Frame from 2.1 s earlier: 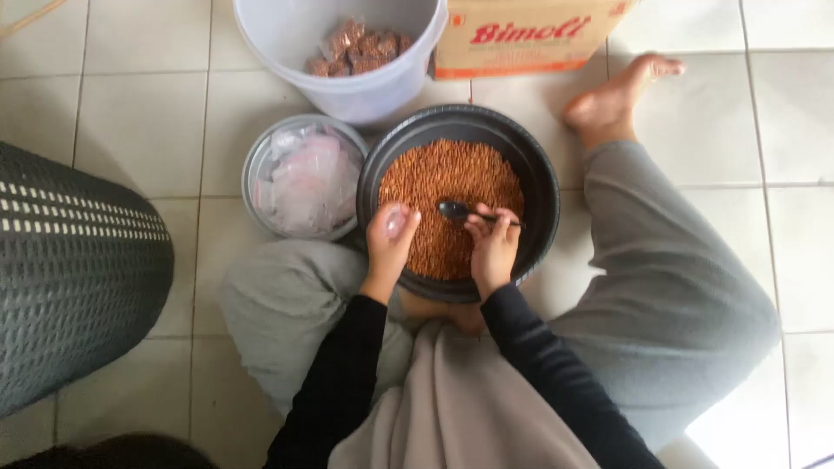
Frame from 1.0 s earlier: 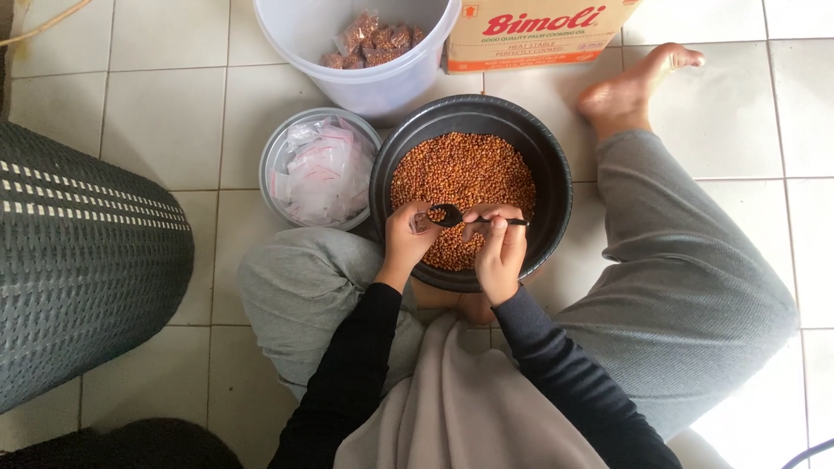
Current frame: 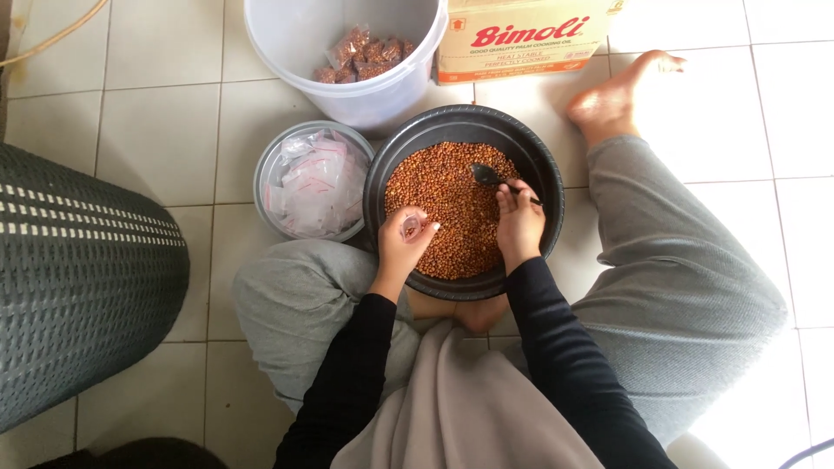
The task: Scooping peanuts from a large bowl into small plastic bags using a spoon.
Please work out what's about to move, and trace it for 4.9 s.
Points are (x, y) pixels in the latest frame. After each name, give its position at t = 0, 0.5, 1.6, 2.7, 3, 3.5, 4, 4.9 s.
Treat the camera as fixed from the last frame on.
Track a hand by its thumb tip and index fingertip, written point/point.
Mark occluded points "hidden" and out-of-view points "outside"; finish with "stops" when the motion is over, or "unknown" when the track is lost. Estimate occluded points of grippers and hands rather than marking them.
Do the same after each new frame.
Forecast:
black plastic spoon: (500, 182) (470, 191) (455, 224) (489, 196) (472, 202) (476, 192) (470, 212) (501, 194)
right hand: (527, 188)/(516, 184) (506, 187)/(493, 186) (483, 214)/(466, 219) (520, 193)/(508, 193) (509, 197)/(496, 197) (512, 200)/(493, 199) (505, 209)/(493, 209) (536, 204)/(524, 199)

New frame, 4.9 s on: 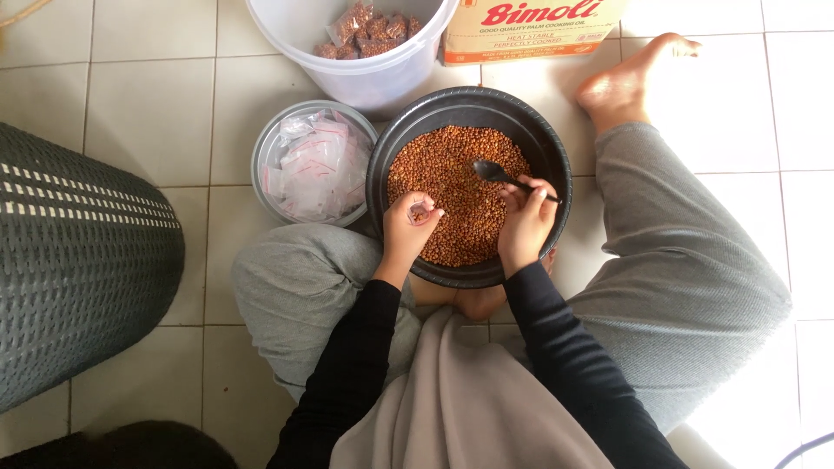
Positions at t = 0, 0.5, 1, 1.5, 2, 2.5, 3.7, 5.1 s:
black plastic spoon: (508, 180) (475, 201) (462, 221) (485, 209) (474, 230) (496, 209) (473, 213) (450, 218)
left hand: (441, 212)/(431, 204) (440, 214)/(432, 208) (438, 217)/(430, 212) (441, 221)/(432, 214) (435, 221)/(430, 222) (439, 221)/(432, 215) (441, 217)/(432, 216) (439, 211)/(429, 207)
right hand: (544, 191)/(532, 186) (511, 203)/(500, 201) (493, 235)/(475, 234) (513, 211)/(502, 209) (506, 234)/(492, 230) (520, 212)/(509, 210) (504, 222)/(486, 218) (466, 220)/(455, 216)

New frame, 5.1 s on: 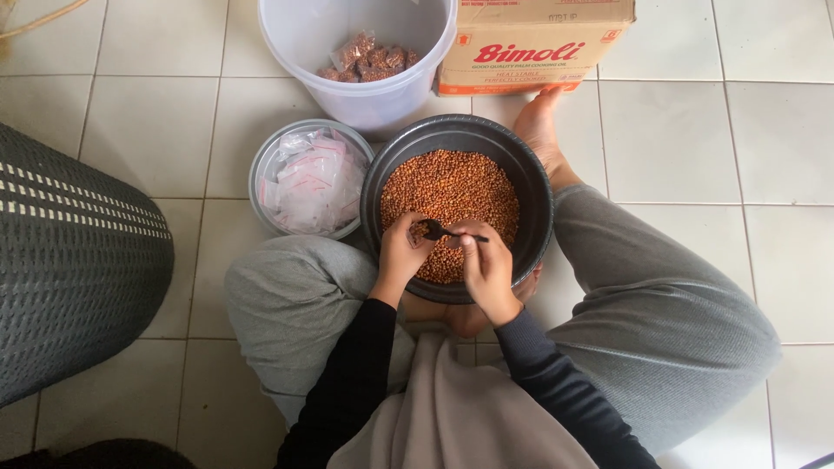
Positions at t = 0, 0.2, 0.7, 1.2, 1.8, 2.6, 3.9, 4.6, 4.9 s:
black plastic spoon: (448, 233) (439, 234) (488, 191) (458, 205) (476, 202) (471, 204) (460, 200) (458, 206) (460, 222)
right hand: (464, 236)/(454, 232) (451, 243)/(441, 237) (522, 205)/(507, 194) (498, 208)/(482, 204) (522, 211)/(501, 209) (524, 202)/(506, 202) (495, 209)/(480, 202) (508, 202)/(491, 203) (504, 212)/(485, 219)

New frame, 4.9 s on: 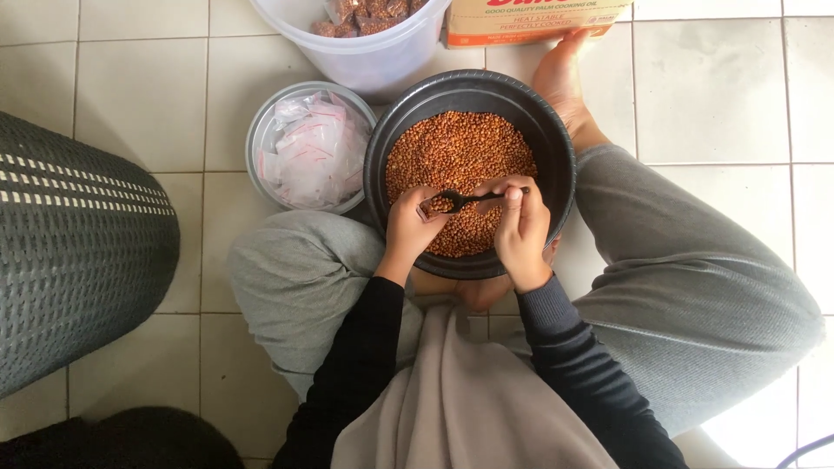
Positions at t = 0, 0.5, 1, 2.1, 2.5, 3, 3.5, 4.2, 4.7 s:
black plastic spoon: (469, 198) (480, 189) (476, 179) (528, 175) (509, 183) (479, 197) (514, 177) (482, 184) (508, 172)
right hand: (519, 186)/(498, 194) (533, 193)/(507, 192) (513, 189)/(506, 188) (575, 159)/(551, 159) (553, 160)/(530, 161) (516, 189)/(491, 188) (550, 161)/(530, 163) (541, 167)/(515, 168) (560, 167)/(539, 164)

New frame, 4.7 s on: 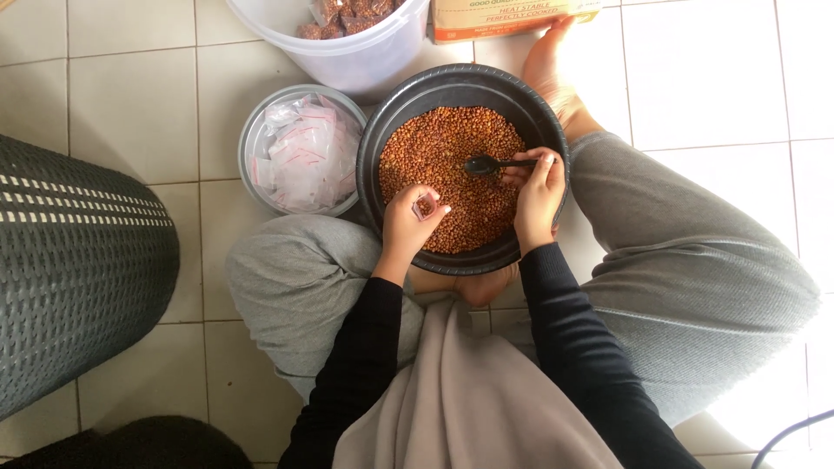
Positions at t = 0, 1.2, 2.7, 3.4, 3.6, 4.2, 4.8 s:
black plastic spoon: (500, 164) (458, 193) (458, 193) (468, 174) (467, 178) (474, 170) (468, 175)
right hand: (553, 156)/(531, 154) (502, 186)/(475, 186) (496, 197)/(473, 196) (512, 178)/(499, 176) (521, 171)/(505, 171) (528, 174)/(506, 173) (507, 181)/(493, 182)

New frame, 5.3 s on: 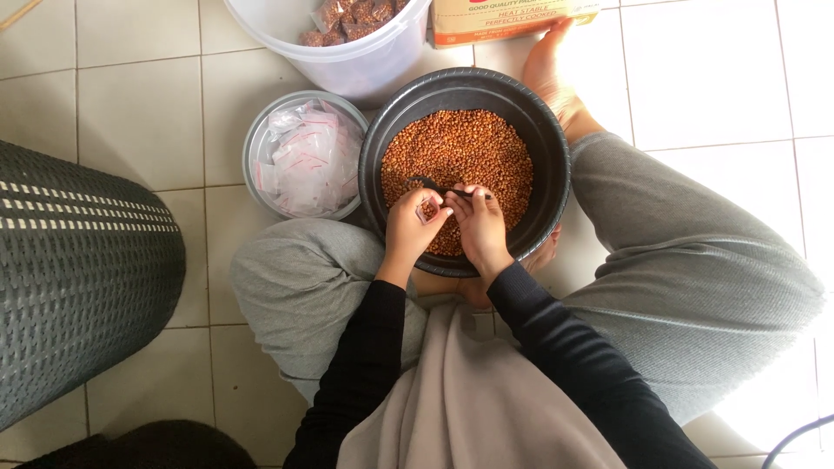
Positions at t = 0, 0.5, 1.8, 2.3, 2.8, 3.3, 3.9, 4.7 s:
black plastic spoon: (446, 190) (454, 190) (474, 179) (482, 172) (479, 184) stops
right hand: (481, 189)/(466, 192) (503, 188)/(481, 192) (527, 177)/(511, 176) (525, 186)/(500, 183) (521, 191)/(506, 191) (522, 189)/(508, 188) (542, 193)/(519, 189) (514, 192)/(500, 192)

